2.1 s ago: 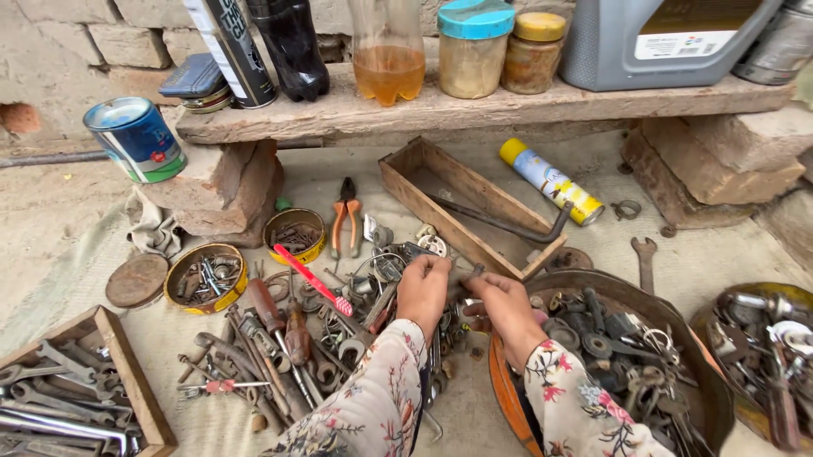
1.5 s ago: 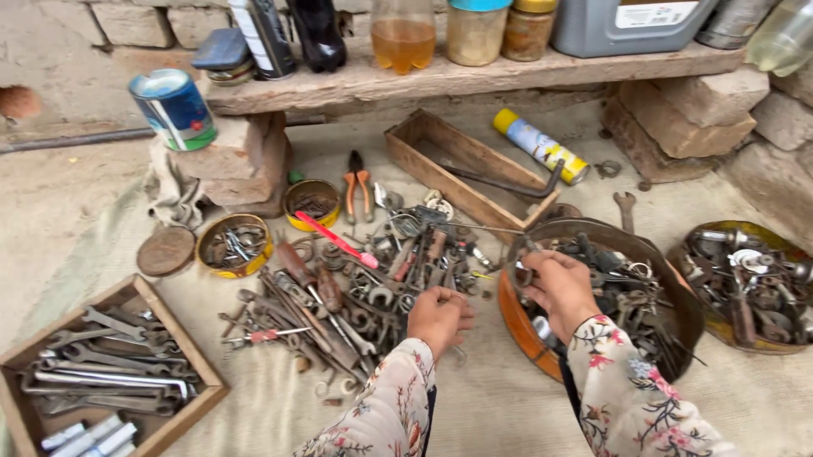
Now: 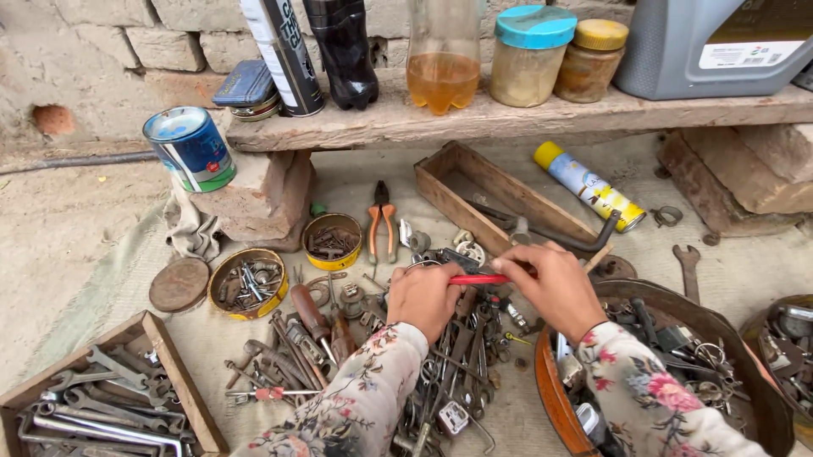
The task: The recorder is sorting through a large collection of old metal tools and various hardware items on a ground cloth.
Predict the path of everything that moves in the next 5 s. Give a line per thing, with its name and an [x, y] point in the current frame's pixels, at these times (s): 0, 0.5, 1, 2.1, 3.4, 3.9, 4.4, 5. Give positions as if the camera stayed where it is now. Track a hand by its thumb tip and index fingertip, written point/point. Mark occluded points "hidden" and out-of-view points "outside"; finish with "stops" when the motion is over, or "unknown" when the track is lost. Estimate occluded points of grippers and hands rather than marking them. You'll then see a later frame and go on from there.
red toothbrush: [475, 279] [541, 227] [498, 216] stops
reddish wooden-handled screwdriver: [309, 312] [308, 307] [315, 304] [584, 225] [526, 247] stops
brown wooden-handled tool: [342, 338] [346, 337] [351, 337] [603, 238] [540, 221] stops
large open-ended wrench: hidden hidden hidden hidden hidden [446, 285] [436, 329] [315, 407]
slim open-ended wrench: hidden hidden hidden hidden hidden [380, 302] [365, 303] [296, 362]
left hand: [460, 286]/[460, 282] [375, 304]/[344, 282] [335, 314]/[298, 308] [542, 231]/[578, 209] [413, 320]/[357, 316] [387, 322]/[378, 319] [370, 327]/[370, 317] [309, 372]/[318, 381]
right hand: [501, 267]/[501, 261] [572, 240]/[568, 232] [351, 344]/[364, 339] [615, 229]/[600, 240] [410, 310]/[444, 319] [435, 300]/[467, 308] [450, 294]/[436, 298] [380, 374]/[374, 373]

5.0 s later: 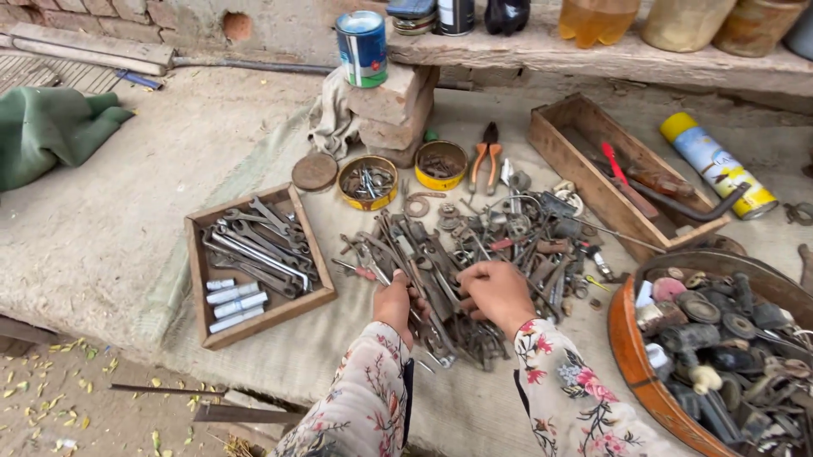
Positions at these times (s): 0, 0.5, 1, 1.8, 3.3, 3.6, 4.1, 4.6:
large open-ended wrench: [414, 282] [383, 288] [371, 249] [257, 236] stops
slim open-ended wrench: [391, 260] [364, 261] [369, 238] [272, 222] hidden hidden hidden hidden
flat dark wrench: hidden [481, 254] [443, 221] hidden hidden hidden hidden hidden
long metal file: hidden hidden hidden [399, 257] [411, 216] [529, 211] [650, 188] [642, 174]
left hand: [400, 271]/[405, 280] [385, 263]/[392, 277] [391, 247]/[402, 252] [285, 223]/[264, 247] [359, 132]/[343, 131] [453, 141]/[448, 145] [606, 186]/[598, 183] [594, 198]/[586, 193]
right hand: [465, 281]/[457, 281] [474, 285]/[477, 281] [453, 253]/[451, 254] [405, 285]/[414, 275] [438, 261]/[446, 276] [558, 260]/[569, 274] [676, 221]/[677, 220] [636, 211]/[640, 181]

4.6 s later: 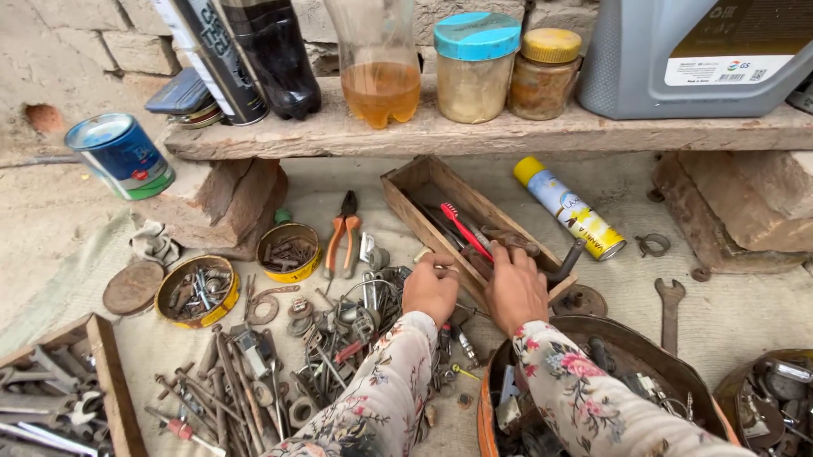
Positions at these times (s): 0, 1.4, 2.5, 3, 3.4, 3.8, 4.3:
bunch of thin metal rods: hidden hidden hidden hidden hidden [336, 351] [328, 330]
left hand: [453, 270]/[448, 262] [378, 391]/[359, 371] [363, 377]/[355, 385] [367, 405]/[369, 396] [370, 443]/[351, 413] [346, 364]/[346, 369] [349, 365]/[356, 344]
right hand: [497, 278]/[497, 244] [445, 409]/[441, 397] [430, 386]/[431, 391] [429, 438]/[430, 438] [410, 425]/[425, 416] [411, 376]/[401, 379] [378, 407]/[350, 399]

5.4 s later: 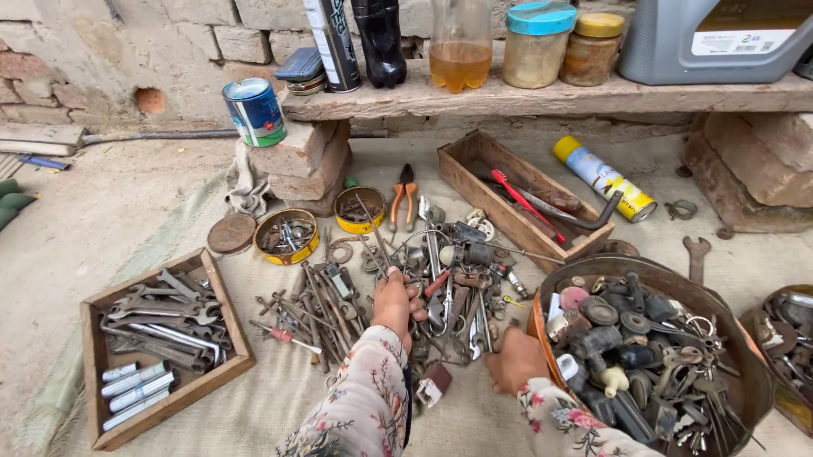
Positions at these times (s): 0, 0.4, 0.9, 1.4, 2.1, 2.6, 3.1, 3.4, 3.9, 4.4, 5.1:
bunch of thin metal rods: [380, 244] [432, 235] [503, 190] [529, 196] [516, 193] stops
silver adjustable wrench: [432, 250] [432, 250] [432, 250] [432, 250] [432, 250] [443, 230] [421, 226] [413, 284] [226, 302] [167, 325] [161, 322]
left hand: [391, 269]/[403, 280] [443, 260]/[448, 261] [516, 207]/[517, 206] [516, 194]/[513, 195] [425, 258]/[419, 256] [442, 260]/[430, 254] [419, 218]/[408, 218] [397, 256]/[392, 260] [235, 291]/[244, 295] [193, 329]/[184, 339] [319, 324]/[317, 336]
right hand: [492, 356]/[504, 353] [489, 291]/[471, 296] [552, 236]/[540, 239] [548, 213]/[541, 201] [492, 286]/[483, 281] [490, 296]/[479, 295] [474, 279]/[465, 281] [444, 248]/[418, 279] [271, 316]/[271, 316] [226, 328]/[232, 328] [394, 316]/[403, 304]

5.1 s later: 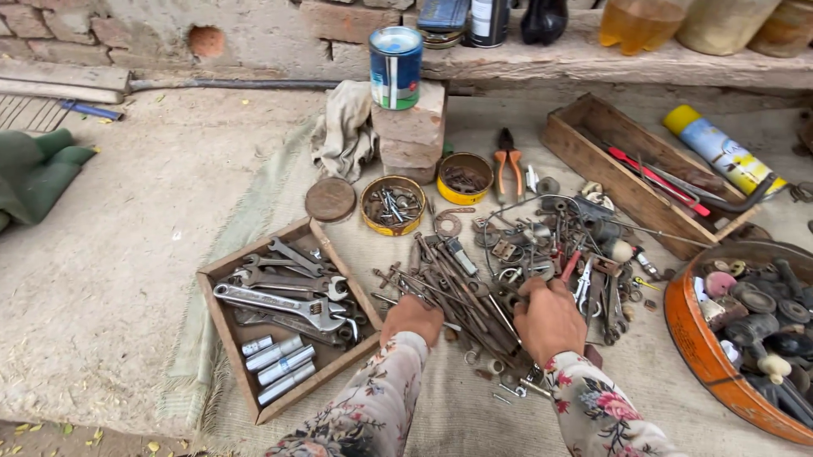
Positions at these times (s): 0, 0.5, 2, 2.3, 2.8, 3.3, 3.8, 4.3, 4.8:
small gray wrench: hidden hidden hidden hidden hidden [473, 287] [430, 241] [321, 232] hidden
bunch of long rusty bolts and rods: [457, 294] [457, 294] [457, 294] [457, 294] [457, 294] [457, 294] [457, 294] [444, 294] [431, 293]
small red-handled tester screwdriver: hidden [403, 310] [399, 282] [400, 280] [383, 282] [388, 276] [391, 277] stops
left hand: [436, 310]/[428, 320] [447, 319]/[445, 336] [429, 283]/[394, 313] [422, 289]/[395, 306] [406, 296]/[391, 303] [403, 274]/[401, 284] [396, 270]/[395, 282] [412, 287]/[409, 289] [415, 285]/[418, 286]
right hand: [523, 305]/[528, 292] [522, 307]/[529, 295] [478, 286]/[486, 293] [488, 292]/[493, 298] [463, 315]/[485, 302] [476, 318]/[481, 307] [437, 252]/[441, 252] [340, 260]/[323, 246] [452, 306]/[474, 287]

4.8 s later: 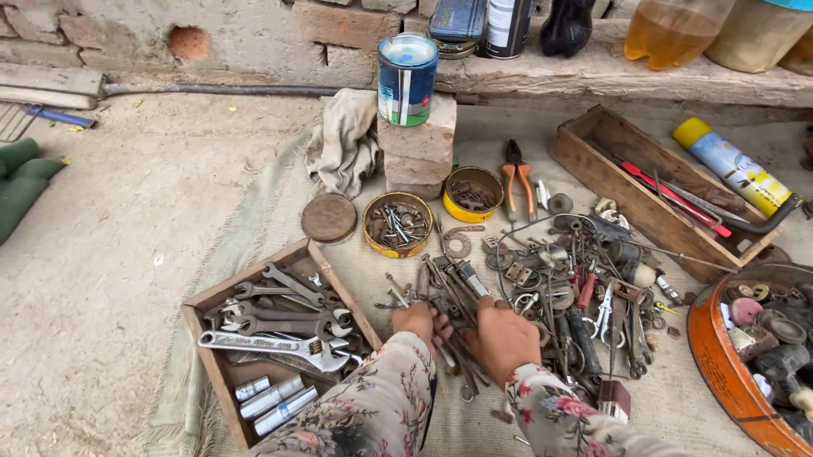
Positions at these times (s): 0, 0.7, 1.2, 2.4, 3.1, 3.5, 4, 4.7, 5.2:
bunch of long rusty bolts and rods: [445, 324] [443, 335] [451, 327] [434, 330] [467, 327] [565, 315] [718, 233] [700, 166] [721, 192]
left hand: [422, 307]/[424, 308] [441, 306]/[444, 307] [442, 284]/[450, 294] [425, 285]/[427, 301] [455, 270]/[457, 284] [506, 272]/[514, 274] [635, 215]/[638, 216] [665, 200]/[638, 168] [604, 289]/[578, 265]
right hand: [466, 336]/[489, 316] [476, 332]/[483, 310] [459, 308]/[459, 315] [492, 329]/[503, 316] [497, 291]/[500, 291] [586, 328]/[592, 318] [739, 261]/[727, 290] [702, 191]/[686, 173] [679, 282]/[670, 269]

